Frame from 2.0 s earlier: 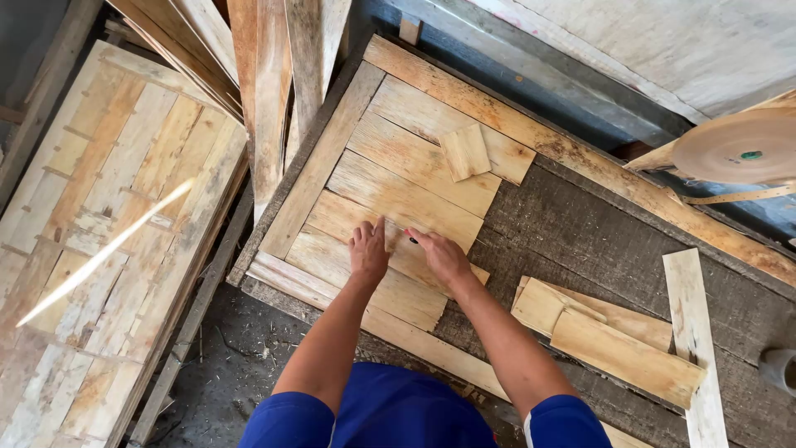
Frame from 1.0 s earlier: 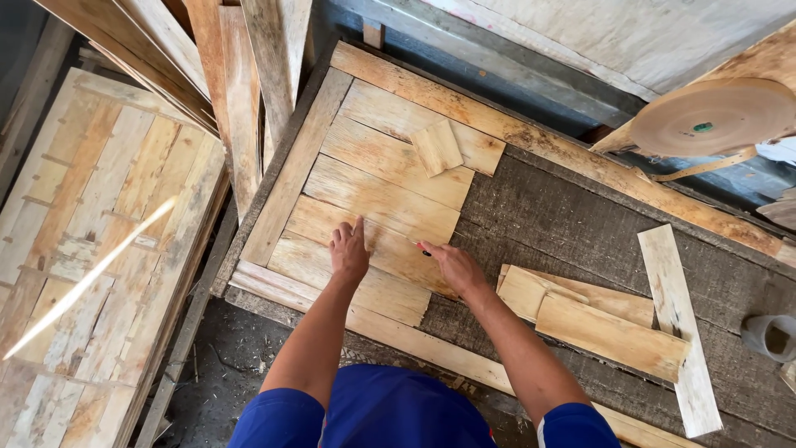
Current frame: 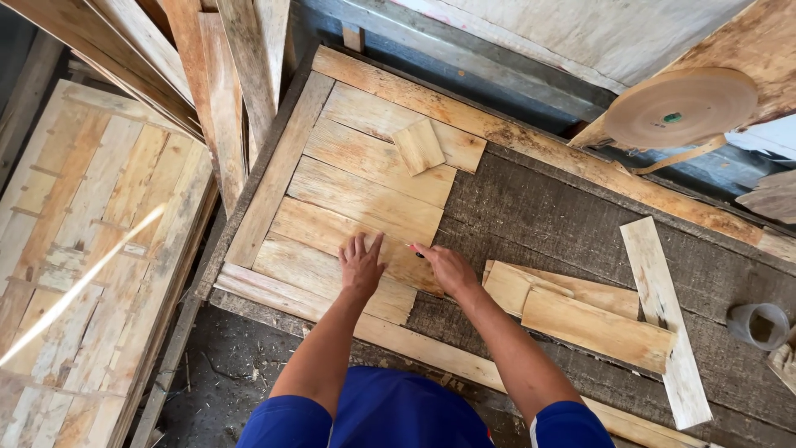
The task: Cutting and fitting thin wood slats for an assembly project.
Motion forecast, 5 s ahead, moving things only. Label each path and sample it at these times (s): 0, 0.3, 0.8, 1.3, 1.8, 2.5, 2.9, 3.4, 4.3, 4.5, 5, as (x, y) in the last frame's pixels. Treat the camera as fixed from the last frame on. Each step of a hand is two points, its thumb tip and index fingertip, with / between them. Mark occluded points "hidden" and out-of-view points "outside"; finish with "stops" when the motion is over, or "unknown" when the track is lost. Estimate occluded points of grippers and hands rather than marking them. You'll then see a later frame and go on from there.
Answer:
red utility knife: (418, 251) (423, 254) (438, 259) (460, 268) (462, 264) (441, 251) (445, 247) (453, 240) (477, 252) stops
thin wood sliver: hidden hidden hidden hidden hidden hidden hidden (398, 226) (422, 198) stops
right hand: (438, 261)/(415, 244) (439, 263)/(421, 247) (462, 269)/(436, 251) (480, 279)/(457, 261) (458, 271)/(466, 268) (444, 261)/(449, 259) (449, 256)/(455, 255) (454, 248)/(461, 246) (469, 258)/(473, 253) (463, 260)/(467, 256) (463, 260)/(467, 257)

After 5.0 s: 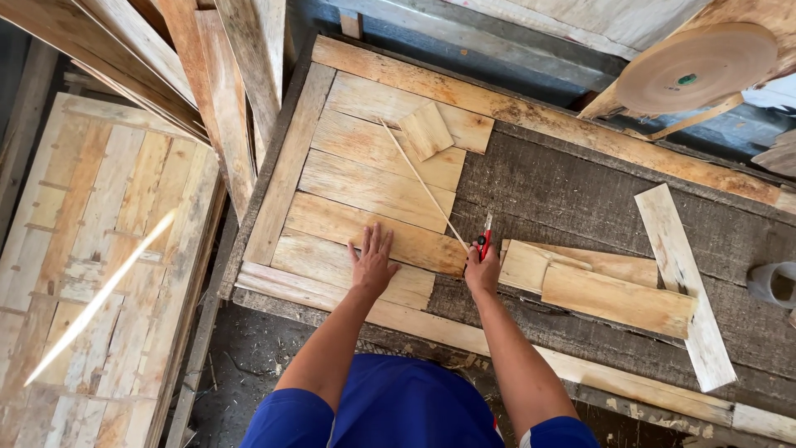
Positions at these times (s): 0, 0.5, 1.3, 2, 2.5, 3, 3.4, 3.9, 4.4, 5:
red utility knife: (485, 241) (486, 247) (452, 265) (468, 259) (472, 240) (501, 218) (524, 171) (545, 139) (523, 177) (531, 254)
thin wood sliver: (424, 185) (425, 185) (424, 182) (424, 182) (423, 184) (441, 149) (449, 119) (468, 88) (478, 86) (478, 86)
left hand: (399, 267)/(390, 228) (399, 266)/(390, 228) (398, 265)/(389, 227) (399, 264)/(390, 226) (397, 246)/(388, 227) (404, 229)/(397, 215) (419, 208)/(413, 195) (416, 209)/(410, 196) (422, 215)/(417, 201) (462, 264)/(461, 251)
right hand: (473, 246)/(477, 242) (475, 251)/(478, 248) (441, 275)/(440, 275) (459, 261)/(466, 261) (463, 245)/(472, 246) (483, 222)/(484, 225) (509, 168)/(506, 168) (536, 127)/(533, 123) (515, 172)/(513, 165) (519, 256)/(517, 255)

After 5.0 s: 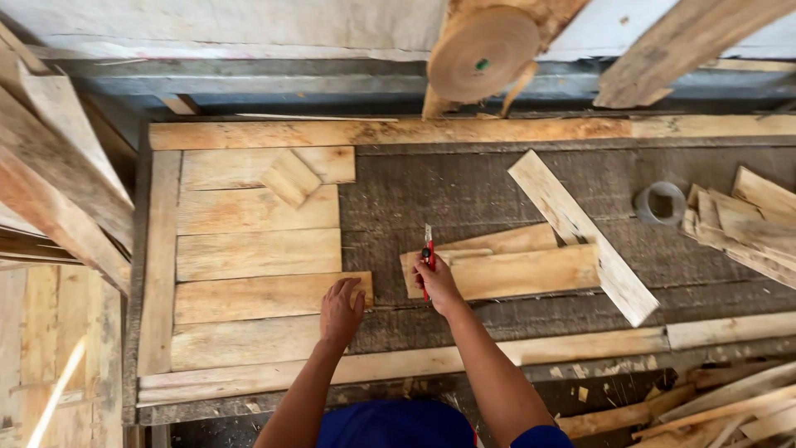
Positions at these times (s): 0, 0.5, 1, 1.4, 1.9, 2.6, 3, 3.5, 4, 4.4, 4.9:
red utility knife: (428, 254) (448, 294) (448, 308) (463, 304) (516, 273) (563, 206) (567, 194) (531, 197) (523, 216) (554, 235) (578, 211)
pale wood slat with a dark knot: (582, 235) (582, 235) (582, 235) (582, 235) (582, 235) (571, 240) (572, 236) (551, 224) (500, 219) (492, 216) (511, 245)
left hand: (362, 292)/(358, 279) (398, 321)/(390, 299) (396, 334)/(390, 305) (402, 314)/(392, 296) (462, 287)/(449, 258) (473, 259)/(462, 241) (485, 240)/(475, 224) (470, 209)/(446, 191) (409, 227)/(413, 231) (391, 247)/(395, 254) (381, 247)/(393, 255)
right hand: (417, 261)/(416, 259) (442, 304)/(438, 300) (439, 317)/(436, 313) (453, 309)/(454, 313) (512, 275)/(513, 265) (548, 221)/(574, 199) (562, 201)/(571, 199) (534, 206)/(539, 200) (520, 220)/(522, 212) (553, 220)/(541, 225) (567, 204)/(563, 207)

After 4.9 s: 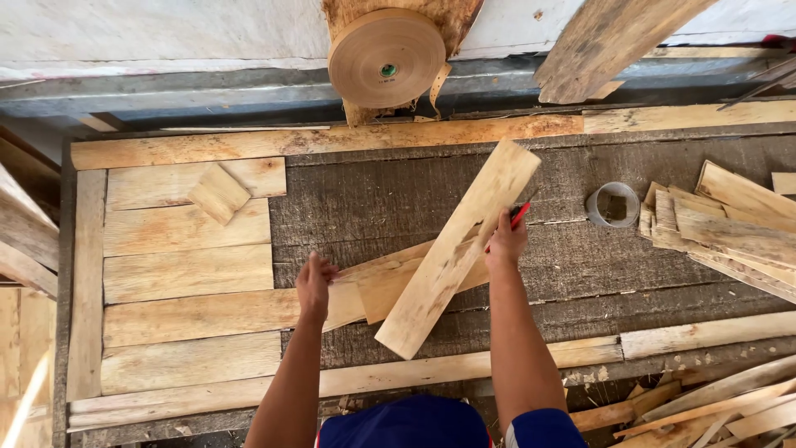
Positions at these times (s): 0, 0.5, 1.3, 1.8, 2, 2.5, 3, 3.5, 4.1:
red utility knife: (519, 215) (445, 182) (389, 217) (393, 212) (398, 205) (399, 205) (376, 203) stops
pale wood slat with a dark knot: (459, 249) (427, 238) (380, 222) (399, 204) (406, 198) stops
left hand: (313, 254)/(330, 261) (397, 234)/(398, 229) (345, 231)/(351, 245) (355, 225)/(362, 230) (345, 228)/(352, 230) (367, 228)/(362, 201) (355, 232)/(359, 201) stops
right hand: (506, 208)/(505, 211) (432, 187)/(434, 187) (379, 240)/(396, 213) (398, 228)/(399, 202) (403, 219)/(403, 195) (395, 212)/(402, 194) (375, 219)/(382, 188) (373, 221)/(379, 187) (368, 218)/(377, 183)

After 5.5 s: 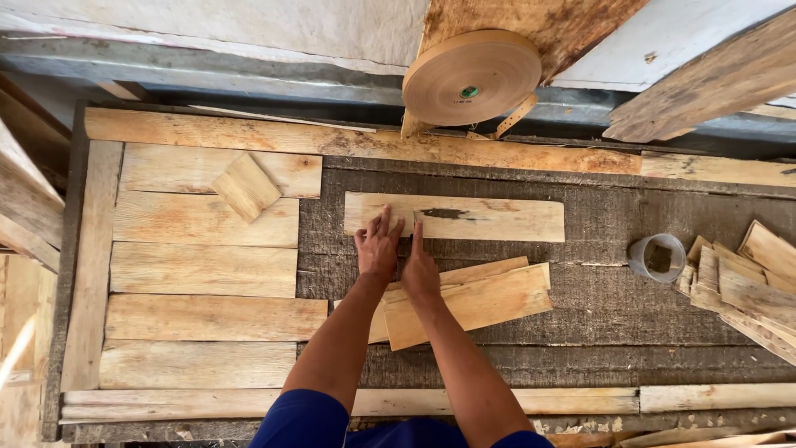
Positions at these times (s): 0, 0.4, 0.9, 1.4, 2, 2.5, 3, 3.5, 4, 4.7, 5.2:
red utility knife: (414, 233) (414, 249) (426, 242) (442, 233) (460, 246) (480, 261) (496, 292) (501, 334) (506, 295) (432, 219) (402, 182)
pale wood slat with a dark knot: (454, 218) (454, 216) (456, 215) (459, 219) (459, 214) (468, 225) (483, 266) (490, 308) (477, 281) (349, 183) (282, 149)
left hand: (386, 248)/(402, 218) (384, 244)/(401, 216) (386, 244)/(402, 217) (401, 243)/(398, 198) (399, 244)/(391, 195) (412, 260)/(401, 228) (432, 315)/(422, 269) (421, 326)/(422, 314) (405, 303)/(402, 284) (322, 200)/(328, 202) (286, 167)/(292, 167)
right hand: (411, 257)/(425, 220) (409, 270)/(423, 237) (421, 263)/(440, 231) (430, 246)/(447, 221) (448, 261)/(468, 237) (465, 266)/(469, 266) (482, 284)/(485, 285) (485, 326)/(492, 323) (494, 286)/(495, 286) (423, 207)/(417, 208) (390, 171)/(387, 172)

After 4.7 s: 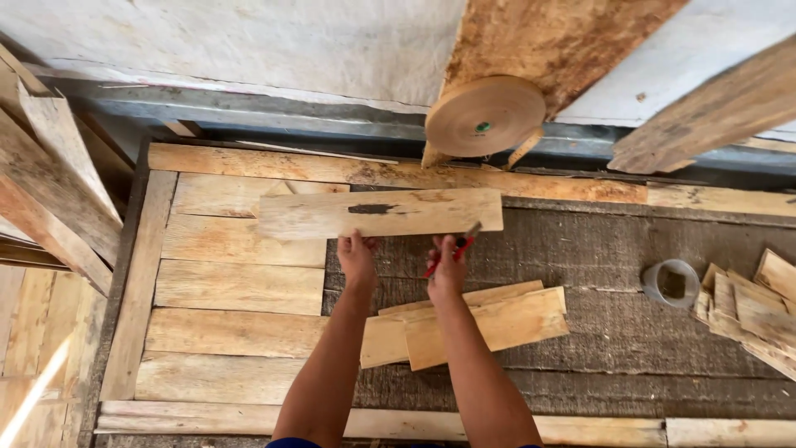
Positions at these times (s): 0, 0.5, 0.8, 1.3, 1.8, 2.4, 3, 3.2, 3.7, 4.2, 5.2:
red utility knife: (458, 248) (428, 213) (415, 195) (422, 211) (472, 273) (486, 331) (501, 334) (495, 334) (487, 331) (523, 324) (518, 263)
pale wood slat with a dark knot: (381, 214) (320, 183) (309, 159) hidden hidden hidden hidden hidden hidden hidden hidden
wide golden wood slat: (486, 329) (486, 329) (486, 329) (486, 329) (486, 329) (489, 332) (491, 296) (474, 293) (445, 309) (406, 283) (428, 232)
left hand: (356, 229)/(361, 231) (324, 199)/(329, 199) (322, 175)/(323, 175) (338, 197)/(335, 187) (398, 290)/(394, 281) (432, 345)/(427, 334) (442, 352)/(450, 350) (442, 367)/(452, 360) (423, 335)/(430, 333) (398, 311)/(396, 316) (406, 278)/(392, 255)
right hand: (450, 236)/(444, 237) (417, 203)/(414, 204) (406, 184)/(403, 184) (411, 202)/(408, 199) (457, 280)/(456, 274) (472, 337)/(487, 319) (493, 332)/(484, 329) (482, 332)/(478, 330) (472, 341)/(473, 344) (512, 321)/(501, 318) (500, 261)/(503, 260)

